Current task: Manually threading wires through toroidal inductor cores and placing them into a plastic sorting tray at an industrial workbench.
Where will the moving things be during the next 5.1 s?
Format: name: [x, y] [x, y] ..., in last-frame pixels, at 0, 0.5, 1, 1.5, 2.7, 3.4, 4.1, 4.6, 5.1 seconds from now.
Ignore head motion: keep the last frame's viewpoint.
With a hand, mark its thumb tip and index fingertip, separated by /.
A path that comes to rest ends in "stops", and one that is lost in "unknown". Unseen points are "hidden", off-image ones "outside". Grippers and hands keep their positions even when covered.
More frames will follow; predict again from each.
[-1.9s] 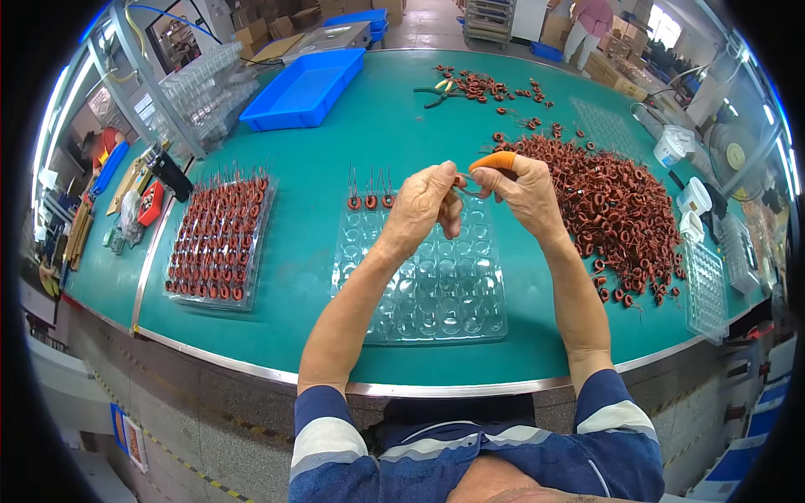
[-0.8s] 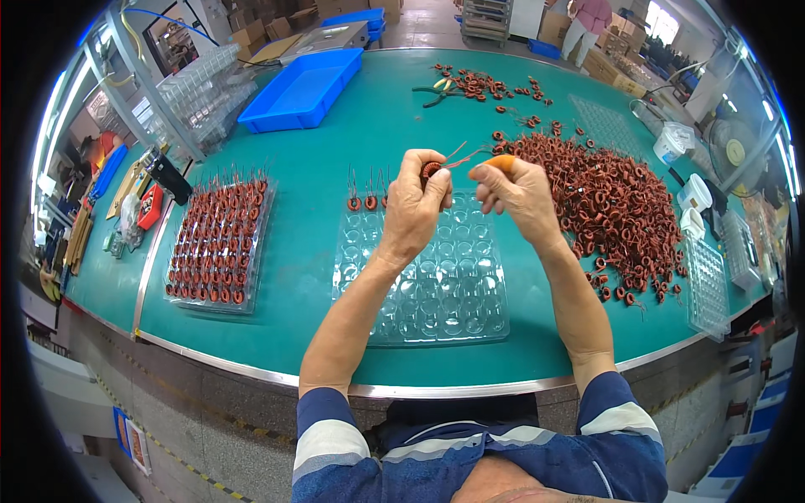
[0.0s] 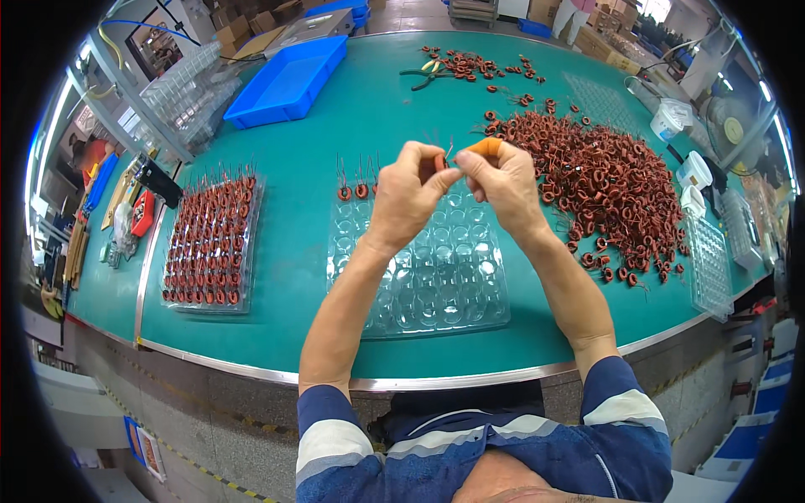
copper-wound toroidal inductor: [436, 163] [439, 161] [438, 156] [413, 161] [396, 187] stops
copper-wound toroidal inductor: hidden hidden hidden hidden [492, 167] [459, 170] [455, 168] [449, 170] [444, 162]
left hand: [455, 172]/[439, 161] [453, 160]/[461, 151] [442, 157]/[449, 153] [311, 111]/[307, 105] [472, 168]/[457, 161] [474, 177]/[467, 172] [467, 173]/[462, 153] [466, 169]/[465, 163] [464, 168]/[464, 151]
right hand: [460, 154]/[462, 162] [461, 146]/[458, 148] [482, 133]/[482, 127] [435, 142]/[432, 134] [497, 182]/[497, 145] [479, 150]/[471, 154] [468, 189]/[482, 182] [493, 148]/[486, 160] [475, 157]/[465, 164]

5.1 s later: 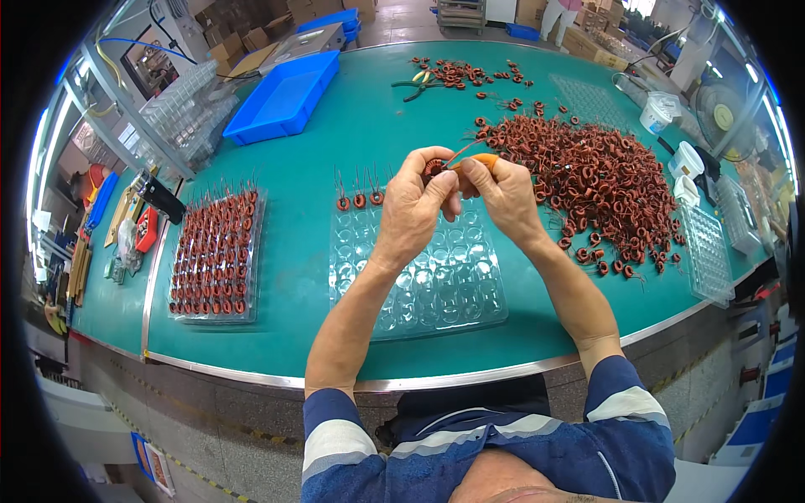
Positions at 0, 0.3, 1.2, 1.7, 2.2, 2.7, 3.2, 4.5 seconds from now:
copper-wound toroidal inductor: [435, 169] [444, 173] [442, 164] [453, 177] [453, 177] [448, 168] [466, 180] [458, 171]
left hand: [453, 172]/[453, 157] [457, 176]/[450, 160] [435, 161]/[451, 166] [464, 187]/[458, 163] [470, 189]/[456, 173] [450, 167]/[463, 168] [462, 175]/[478, 185] [461, 174]/[473, 174]
right hand: [464, 162]/[456, 169] [485, 149]/[471, 168] [503, 136]/[501, 136] [479, 161]/[477, 172] [481, 168]/[484, 172] [494, 151]/[495, 140] [492, 165]/[498, 124] [481, 167]/[482, 142]

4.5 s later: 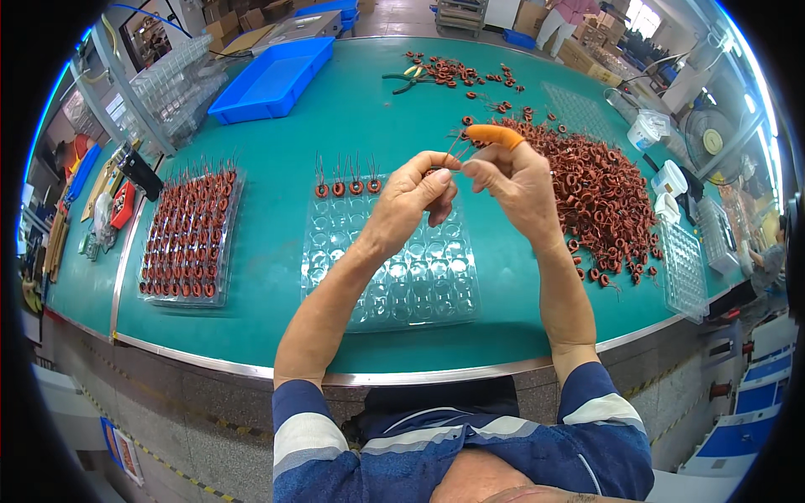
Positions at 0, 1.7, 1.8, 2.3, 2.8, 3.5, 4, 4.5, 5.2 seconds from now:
copper-wound toroidal inductor: [443, 166] [449, 162] [440, 161] [402, 163] [413, 156] [406, 173] [394, 187] [394, 187] hidden
left hand: [447, 169]/[458, 170] [310, 114]/[313, 100] [309, 115]/[314, 100] [376, 140]/[367, 132] [421, 158]/[418, 159] [320, 111]/[323, 102] [322, 117]/[326, 110] unknown
right hand: [468, 163]/[471, 139] [437, 171]/[442, 165] [424, 167]/[431, 163] [419, 141]/[415, 146] [427, 147]/[430, 146] [412, 158]/[410, 147] [440, 178]/[436, 153] [502, 197]/[503, 176] [437, 172]/[461, 125]

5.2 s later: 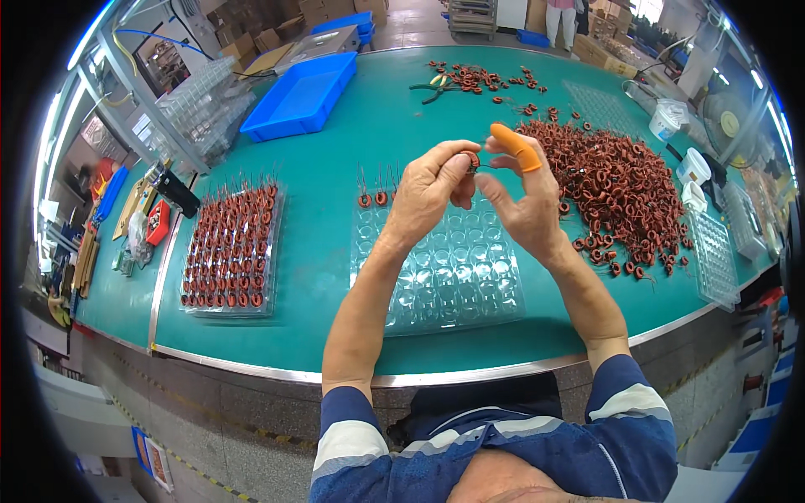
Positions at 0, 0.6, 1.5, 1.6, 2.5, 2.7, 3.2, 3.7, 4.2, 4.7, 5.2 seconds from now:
copper-wound toroidal inductor: [469, 161] [480, 169] [487, 176] [494, 180] [464, 156] [470, 161] [470, 165] [471, 166] [462, 161] [480, 189] [481, 175]
left hand: [465, 157]/[476, 147] [493, 182]/[497, 150] [504, 182]/[498, 150] [514, 195]/[515, 161] [482, 164]/[481, 134] [486, 171]/[486, 142] [480, 167]/[488, 161] [484, 170]/[492, 164] [471, 160]/[473, 152] [493, 207]/[483, 180] [481, 173]/[487, 162]
right hand: [479, 175]/[496, 130] [496, 163]/[493, 157] [507, 174]/[517, 164] [515, 187]/[529, 175] [500, 162]/[480, 157] [497, 165]/[486, 164] [508, 153]/[509, 136] [500, 166]/[502, 157] [501, 160]/[496, 169] [496, 162]/[496, 176] [515, 158]/[511, 169]

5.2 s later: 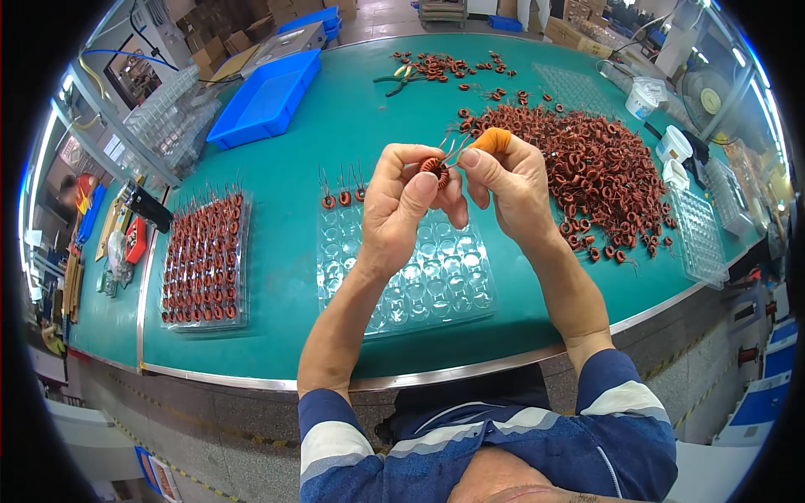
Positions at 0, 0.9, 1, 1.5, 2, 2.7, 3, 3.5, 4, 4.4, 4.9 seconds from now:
copper-wound toroidal inductor: [434, 171] [388, 158] [380, 153] [416, 180] stops
copper-wound toroidal inductor: hidden hidden hidden hidden hidden hidden hidden [477, 212] [480, 207] [463, 193] [459, 190]
left hand: [431, 170]/[439, 156] [404, 149]/[405, 146] [395, 144]/[398, 143] [352, 130]/[342, 118] [377, 132]/[375, 121] [470, 201]/[475, 199] [465, 193]/[474, 198] [470, 196]/[478, 211] [469, 189]/[483, 198] [467, 193]/[473, 183] [468, 192]/[471, 176]
right hand: [469, 149]/[468, 161] [433, 141]/[441, 121] [425, 134]/[431, 113] [421, 167]/[418, 159] [526, 196]/[528, 191] [485, 215]/[491, 196] [471, 218]/[485, 179] [493, 199]/[489, 201] [496, 199]/[499, 202] [500, 182]/[484, 187] [485, 189]/[469, 204]

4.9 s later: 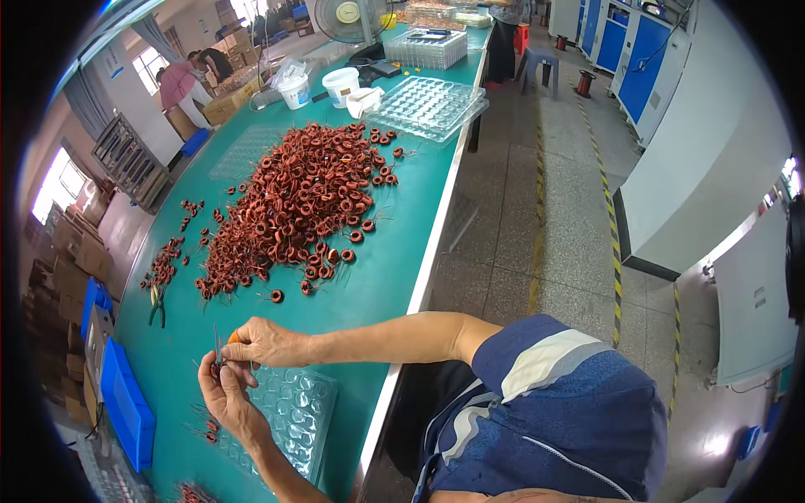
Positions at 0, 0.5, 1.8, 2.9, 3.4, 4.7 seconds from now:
copper-wound toroidal inductor: [218, 371] [233, 367] [239, 377] [250, 366] [245, 360] hidden
left hand: [220, 367]/[214, 352] [227, 371]/[237, 357] [245, 374]/[238, 366] [252, 365]/[247, 351] [245, 356]/[254, 348] [221, 465]/[197, 459]
right hand: [224, 352]/[235, 365] [233, 339]/[239, 328] [241, 358]/[253, 367] [252, 343]/[264, 349] [241, 350]/[248, 345] [228, 338]/[225, 335]

